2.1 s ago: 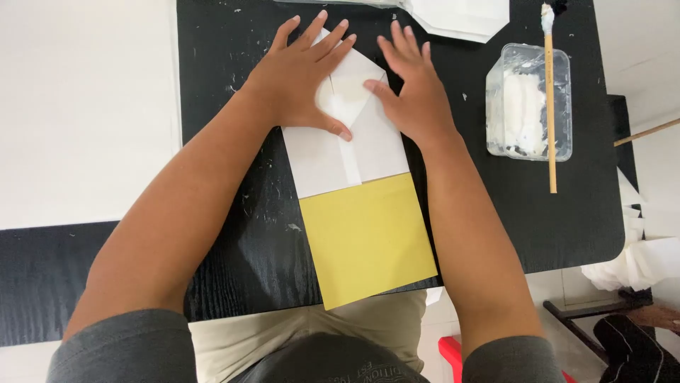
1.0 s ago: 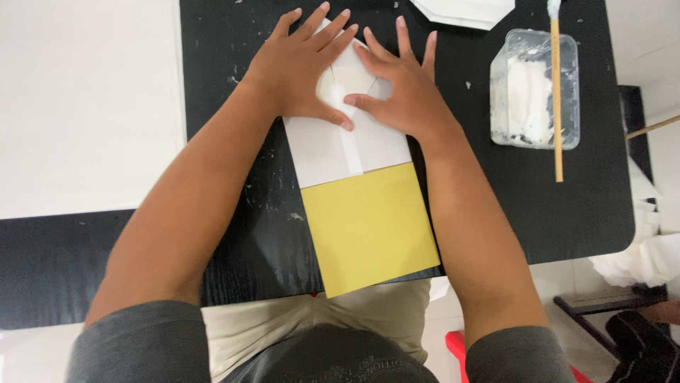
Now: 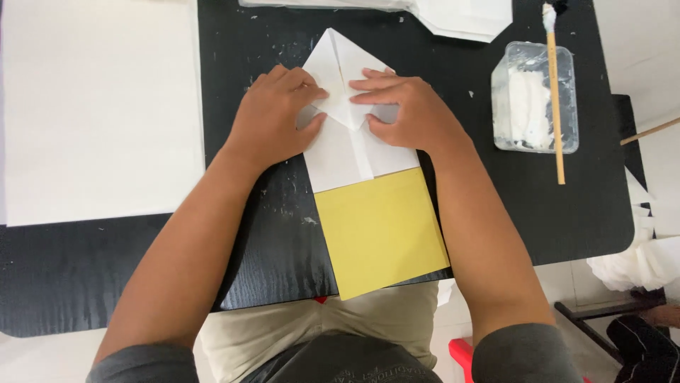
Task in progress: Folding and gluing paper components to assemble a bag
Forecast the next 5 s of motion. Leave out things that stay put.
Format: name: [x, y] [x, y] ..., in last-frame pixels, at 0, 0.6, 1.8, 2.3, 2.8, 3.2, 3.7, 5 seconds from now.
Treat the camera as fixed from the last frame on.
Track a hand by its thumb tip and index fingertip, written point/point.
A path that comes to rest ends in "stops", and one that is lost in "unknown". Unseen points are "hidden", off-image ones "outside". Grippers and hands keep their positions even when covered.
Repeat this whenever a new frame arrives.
white paper bag with yellow card insert: [362, 170] [362, 170] [364, 169] [358, 183] [359, 184] [359, 185] [347, 194] [356, 187]
left hand: [322, 115]/[324, 95] [311, 104]/[334, 97] [338, 127]/[346, 111] [348, 129]/[354, 103] [342, 115]/[346, 90] [339, 115]/[339, 116] [335, 115]/[316, 72] [339, 114]/[310, 77]
right hand: [370, 118]/[351, 103] [366, 123]/[349, 102] [352, 122]/[350, 118] [352, 113]/[346, 110] [344, 95]/[345, 91] [352, 93]/[347, 81] [367, 80]/[384, 76] [358, 117]/[364, 60]

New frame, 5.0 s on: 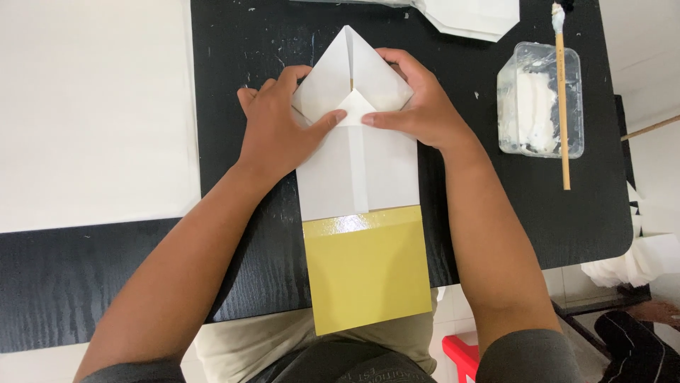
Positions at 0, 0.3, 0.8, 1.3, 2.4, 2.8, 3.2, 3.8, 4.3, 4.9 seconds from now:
white paper bag with yellow card insert: [359, 191] [360, 193] [360, 191] [362, 184] [353, 186] [356, 201] [351, 228] [348, 245] [348, 248] [362, 222]
left hand: [342, 115]/[312, 75] [342, 114]/[312, 76] [343, 115]/[311, 79] [347, 104]/[322, 58] [336, 106]/[312, 55] [342, 124]/[318, 90] [330, 113]/[310, 115] [327, 120]/[311, 114] [332, 122]/[318, 104] [321, 101]/[292, 40]
right hand: [363, 119]/[370, 58] [361, 122]/[369, 58] [364, 108]/[369, 65] [364, 83]/[379, 55] [357, 111]/[375, 68] [349, 102]/[381, 97] [324, 138]/[355, 121] [307, 163]/[331, 140] [306, 167]/[318, 141] [333, 132]/[368, 117]

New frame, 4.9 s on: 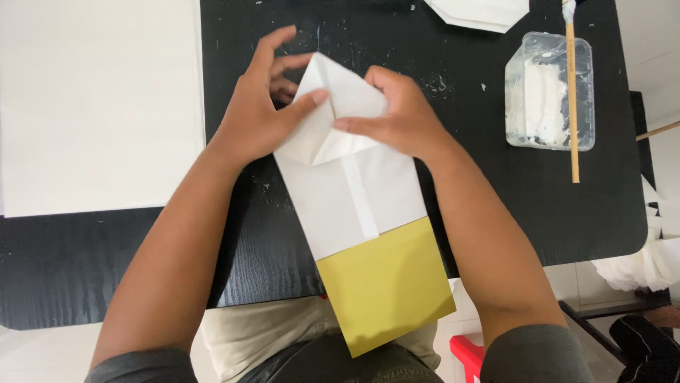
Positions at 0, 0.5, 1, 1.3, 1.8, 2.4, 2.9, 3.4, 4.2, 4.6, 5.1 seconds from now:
white paper bag with yellow card insert: [363, 213] [370, 209] [370, 218] [368, 224] [366, 229] [365, 230] [367, 212] stops
left hand: [323, 91]/[295, 31] [319, 87]/[328, 86] [329, 110]/[328, 128] [339, 118]/[333, 124] [331, 118]/[328, 119] [338, 112]/[343, 98] [349, 123]/[360, 76] [339, 106]/[322, 41] [336, 109]/[336, 82] [322, 94]/[335, 107] [343, 120]/[338, 110]
right hand: [336, 123]/[370, 108] [346, 116]/[382, 101] [337, 131]/[368, 113] [333, 137]/[354, 120] [326, 149]/[346, 131] [320, 147]/[346, 127] [356, 114]/[378, 101] [354, 109]/[374, 95] [349, 112]/[371, 90] [347, 116]/[367, 96] [348, 101]/[365, 96]

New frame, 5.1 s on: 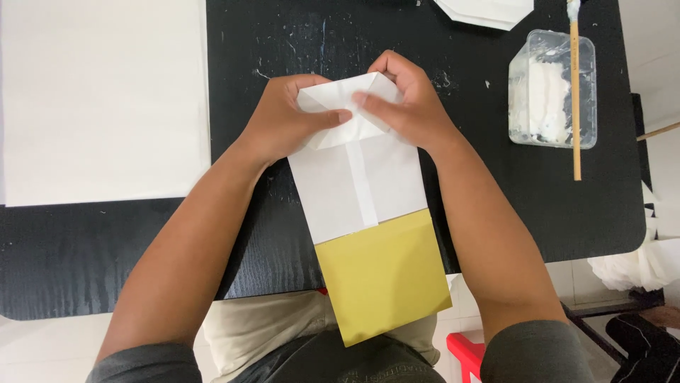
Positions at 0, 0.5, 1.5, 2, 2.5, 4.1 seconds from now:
white paper bag with yellow card insert: [367, 205] [363, 216] [362, 205] [365, 176] [365, 174] [355, 171]
left hand: [350, 114]/[345, 104] [334, 98]/[334, 118] [338, 102]/[330, 109] [342, 109]/[334, 77] [343, 116]/[341, 84] [348, 120]/[349, 88]
right hand: [355, 95]/[372, 90] [341, 118]/[362, 103] [347, 97]/[370, 88] [419, 42]/[415, 40] [384, 72]/[387, 92] [591, 62]/[573, 66]

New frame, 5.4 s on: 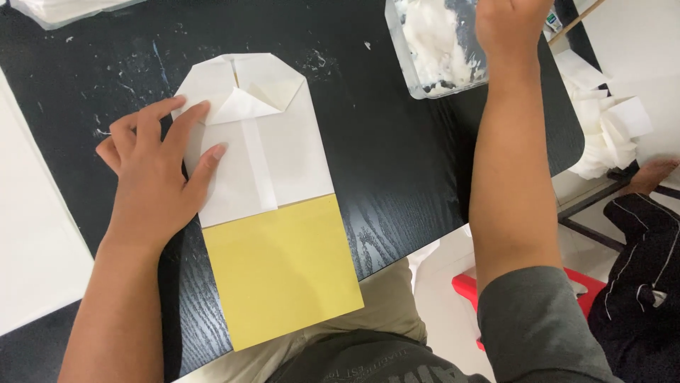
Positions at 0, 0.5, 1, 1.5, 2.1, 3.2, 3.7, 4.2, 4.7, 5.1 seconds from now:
wooden-handled glue brush: hidden hidden hidden hidden outside outside [343, 9] [307, 34] [302, 39] [302, 37]
left hand: [218, 149]/[205, 111] [218, 150]/[204, 113] [218, 151]/[204, 113] [215, 150]/[202, 112] [251, 165]/[210, 108] [257, 153]/[258, 118] [289, 175]/[266, 138] [306, 184]/[279, 139] [310, 185]/[283, 145] [310, 185]/[282, 149]
right hand: outside/[472, 4] [461, 58]/[456, 65] [479, 69]/[475, 71] unknown

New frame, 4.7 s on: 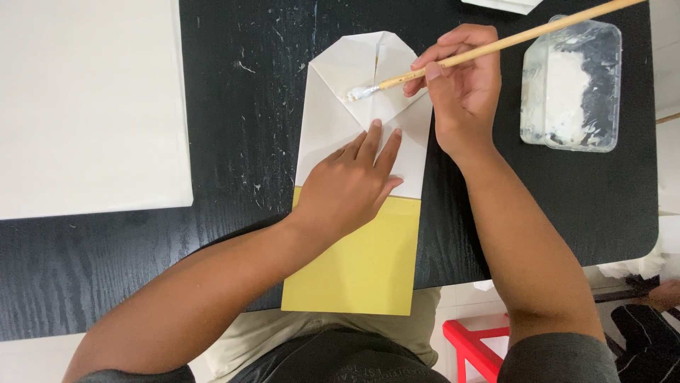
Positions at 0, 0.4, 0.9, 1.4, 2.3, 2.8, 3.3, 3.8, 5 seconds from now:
left hand: [400, 181]/[396, 135] [399, 181]/[391, 138] [398, 182]/[395, 136] [398, 183]/[395, 139] [394, 183]/[392, 144] [394, 184]/[393, 144] [381, 146]/[360, 154] [352, 126]/[368, 108] [352, 128]/[368, 107]
right hand: [429, 63]/[444, 45] [431, 60]/[447, 44] [431, 63]/[445, 46] [434, 69]/[448, 50] [422, 68]/[439, 53] [431, 69]/[445, 52] [472, 58]/[489, 32] [453, 64]/[465, 40] [452, 59]/[466, 39]

